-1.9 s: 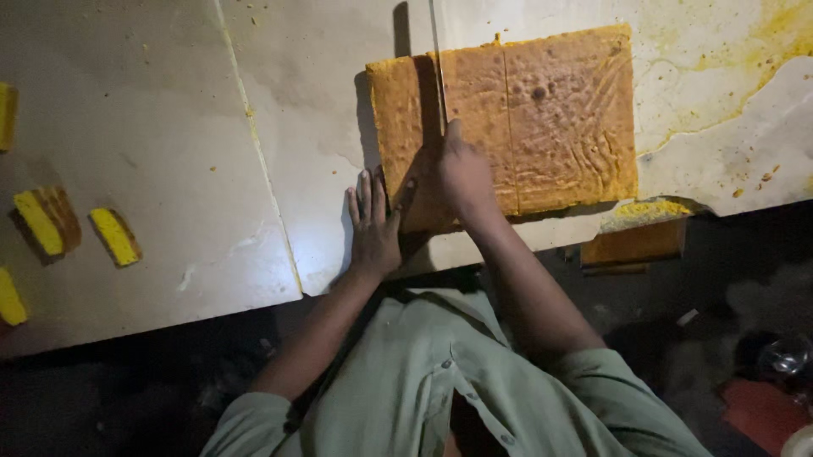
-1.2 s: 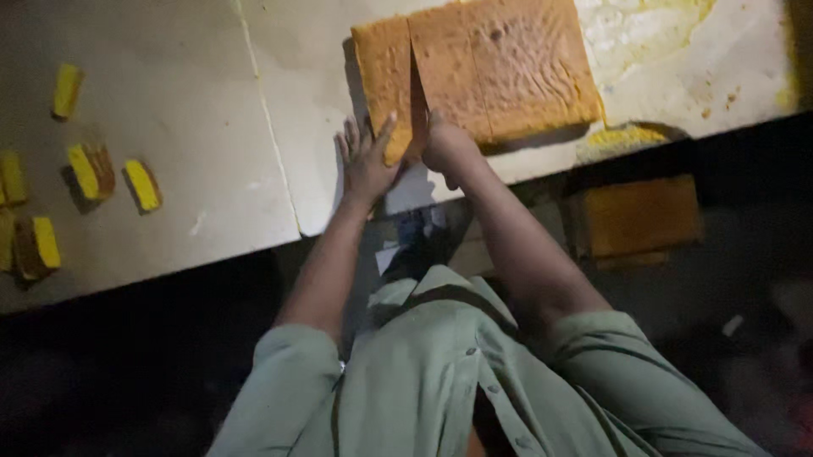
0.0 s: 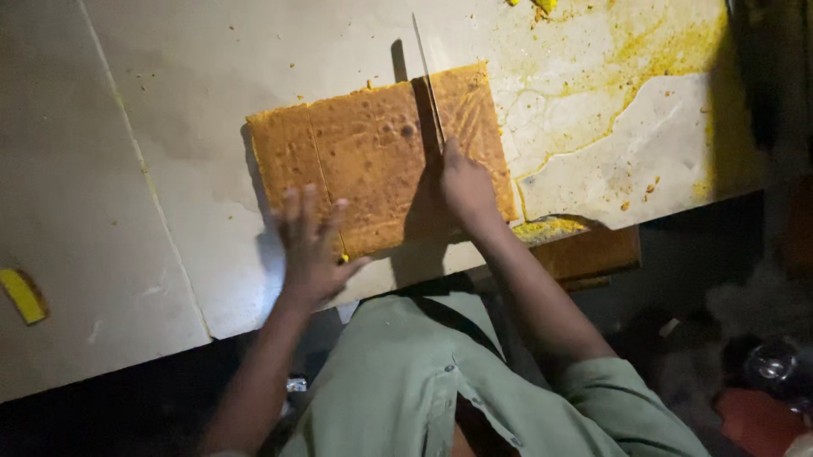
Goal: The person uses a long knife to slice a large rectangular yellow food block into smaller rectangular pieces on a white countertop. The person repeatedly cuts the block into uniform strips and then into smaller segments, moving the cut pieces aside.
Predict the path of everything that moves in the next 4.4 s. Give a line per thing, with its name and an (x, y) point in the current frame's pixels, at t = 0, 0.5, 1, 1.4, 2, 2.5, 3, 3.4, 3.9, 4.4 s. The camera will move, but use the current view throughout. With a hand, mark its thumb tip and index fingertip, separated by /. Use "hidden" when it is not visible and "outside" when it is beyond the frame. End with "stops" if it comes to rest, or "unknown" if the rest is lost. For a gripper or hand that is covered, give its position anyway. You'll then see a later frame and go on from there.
long knife: (431, 95) (433, 88) (448, 152) (468, 227) (551, 208) (622, 191) (391, 173) (194, 157) outside (638, 136)
large brown-topped yellow cake slab: (384, 159) (384, 159) (384, 159) (384, 159) (383, 157) (610, 71) (627, 66) stops
left hand: (368, 266)/(344, 201) (423, 230)/(415, 179) (431, 217)/(433, 168) (448, 229)/(439, 171) (298, 204)/(273, 165) (536, 120)/(518, 84) (315, 285)/(292, 276) (228, 258)/(191, 262) (306, 110)/(295, 75) (544, 54)/(555, 10)
right hand: (450, 161)/(452, 151) (442, 155)/(450, 144) (449, 213)/(459, 186) (482, 269)/(484, 249) (523, 347)/(536, 337) (614, 256)/(623, 238) (490, 235)/(462, 221) (269, 138)/(258, 131) (508, 8)/(515, 15) (577, 217)/(590, 211)

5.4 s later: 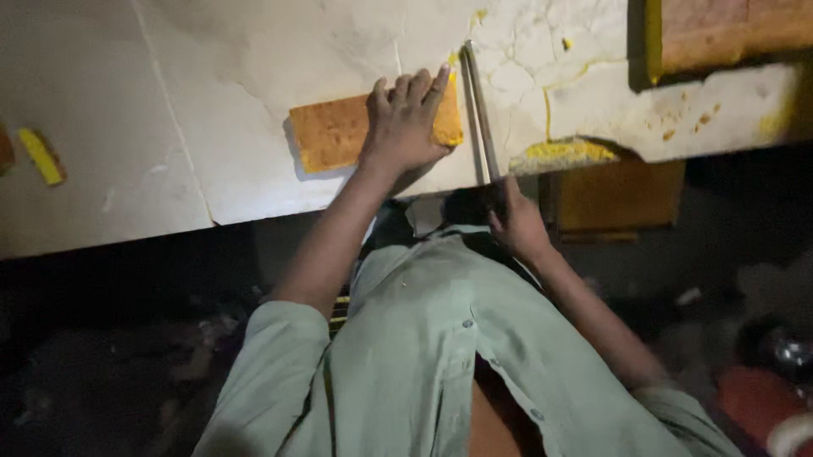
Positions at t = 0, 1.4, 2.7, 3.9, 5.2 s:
long knife: (483, 121) (496, 143) (364, 1) (405, 93) (510, 115)
rectangular cake strip: (375, 127) (354, 147) (338, 65) (333, 52) (301, 7)
short yellow cake offcut: hidden (449, 101) outside outside hidden
left hand: (452, 151)/(445, 69) (446, 154)/(446, 144) (350, 137)/(327, 95) (384, 148)/(387, 116) (364, 26)/outside
right hand: (491, 209)/(502, 187) (484, 235)/(508, 206) (370, 65)/(379, 25) (415, 187)/(425, 161) (571, 182)/(567, 160)

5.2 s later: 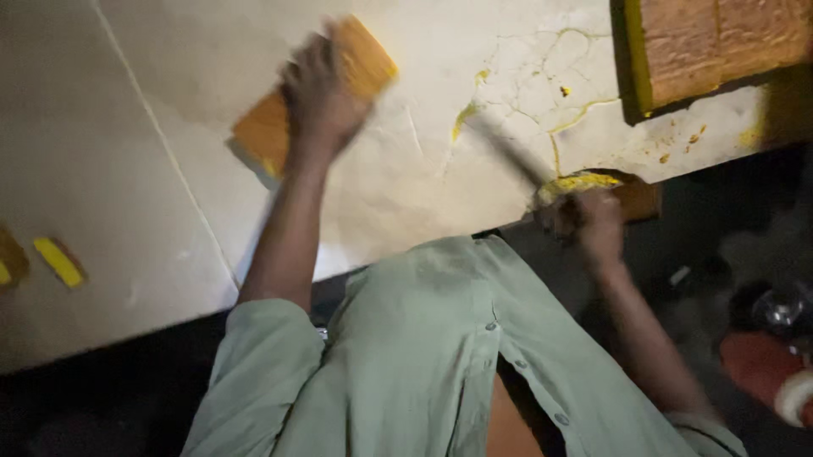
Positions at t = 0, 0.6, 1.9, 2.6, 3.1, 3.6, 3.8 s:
long knife: (511, 155) (474, 176) (436, 128) (433, 137) (443, 141) (453, 199) (430, 133)
rectangular cake strip: (315, 96) (398, 211) (389, 213) stops
left hand: (371, 100)/(324, 20) (438, 231)/(428, 162) (443, 176)/(430, 141) (443, 178)/(430, 141) (441, 175)/(423, 137) (439, 182)/(419, 144) (433, 174)/(417, 140)
right hand: (579, 211)/(571, 191) (503, 248)/(510, 227) (453, 226)/(469, 187) (467, 234)/(473, 197) (459, 236)/(475, 201) (476, 261)/(479, 229) (458, 225)/(467, 187)

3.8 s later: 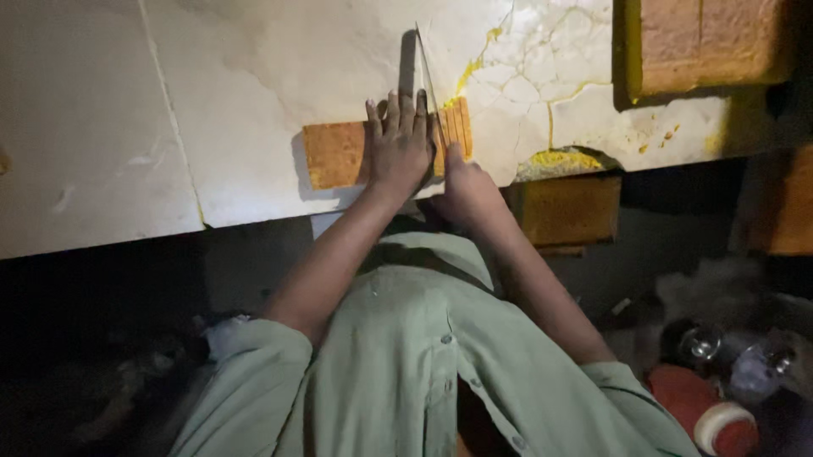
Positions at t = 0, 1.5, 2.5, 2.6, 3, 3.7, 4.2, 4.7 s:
long knife: (432, 91) (424, 129) (414, 118) (406, 86) (425, 178) (412, 157) (423, 188) (393, 114)
left hand: (428, 134)/(419, 93) (420, 142)/(407, 98) (413, 141)/(398, 97) (407, 136)/(396, 99) (409, 145)/(395, 101) (403, 145)/(388, 101) (398, 144)/(385, 101) (389, 142)/(377, 99)
right hand: (446, 191)/(459, 154) (432, 229)/(449, 185) (424, 213)/(439, 172) (413, 180)/(426, 139) (433, 263)/(445, 218) (427, 246)/(437, 205) (427, 270)/(441, 224) (411, 225)/(431, 171)

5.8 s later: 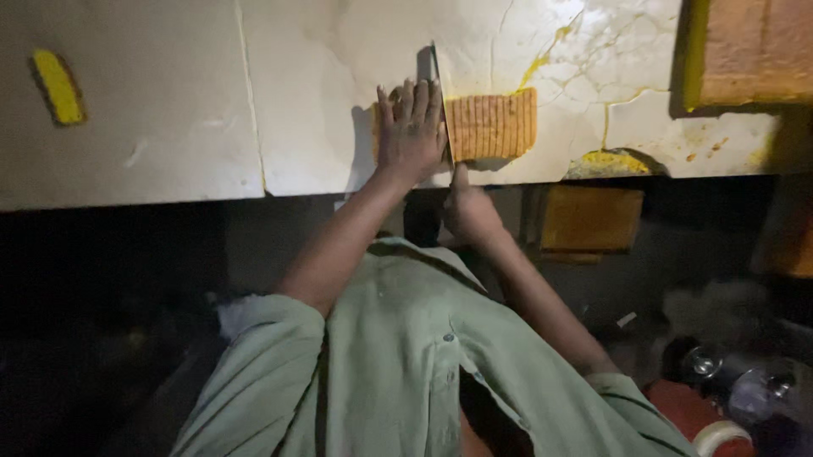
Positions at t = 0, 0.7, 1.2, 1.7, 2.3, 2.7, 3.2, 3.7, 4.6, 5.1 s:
long knife: (445, 112) (442, 108) (444, 169) (443, 170) (432, 155) (418, 83) (421, 131) (426, 171) (406, 93) (412, 154)
left hand: (441, 127)/(432, 81) (439, 128)/(429, 81) (431, 137)/(423, 90) (425, 133)/(417, 90) (420, 130)/(412, 86) (411, 124)/(405, 85) (416, 130)/(401, 85) (408, 130)/(396, 86) (401, 127)/(392, 84) (398, 128)/(386, 84)
right hand: (446, 205)/(461, 163) (445, 198)/(458, 166) (456, 242)/(460, 209) (432, 265)/(454, 216) (424, 254)/(444, 193) (421, 191)/(434, 152) (432, 220)/(443, 178) (427, 254)/(436, 217) (412, 192)/(425, 153) (415, 237)/(423, 203)

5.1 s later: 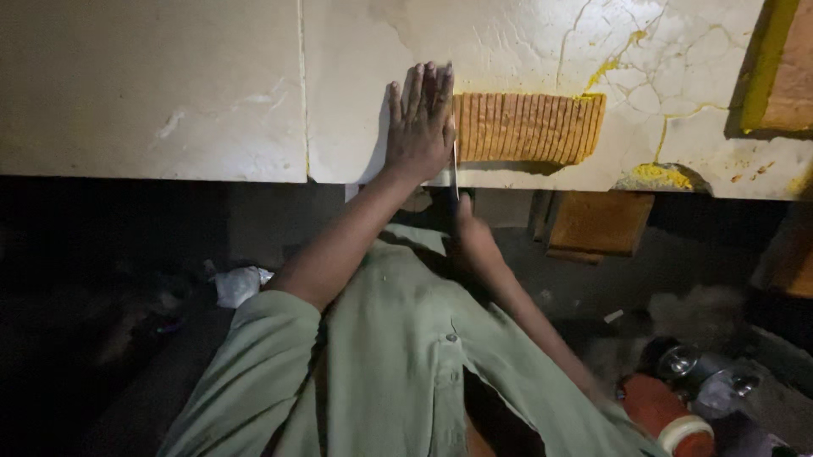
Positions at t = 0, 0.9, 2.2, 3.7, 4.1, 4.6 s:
long knife: (455, 146) (458, 64) (554, 107) outside outside (644, 207)
left hand: (449, 118)/(446, 70) (437, 113)/(424, 66) (409, 140)/(404, 95) (252, 57)/(191, 25) (218, 31)/(161, 0) (513, 183)/(508, 140)
right hand: (448, 233)/(460, 198) (439, 178)/(464, 143) (506, 208)/(530, 184) outside (542, 31)/(539, 11) (642, 239)/(654, 240)

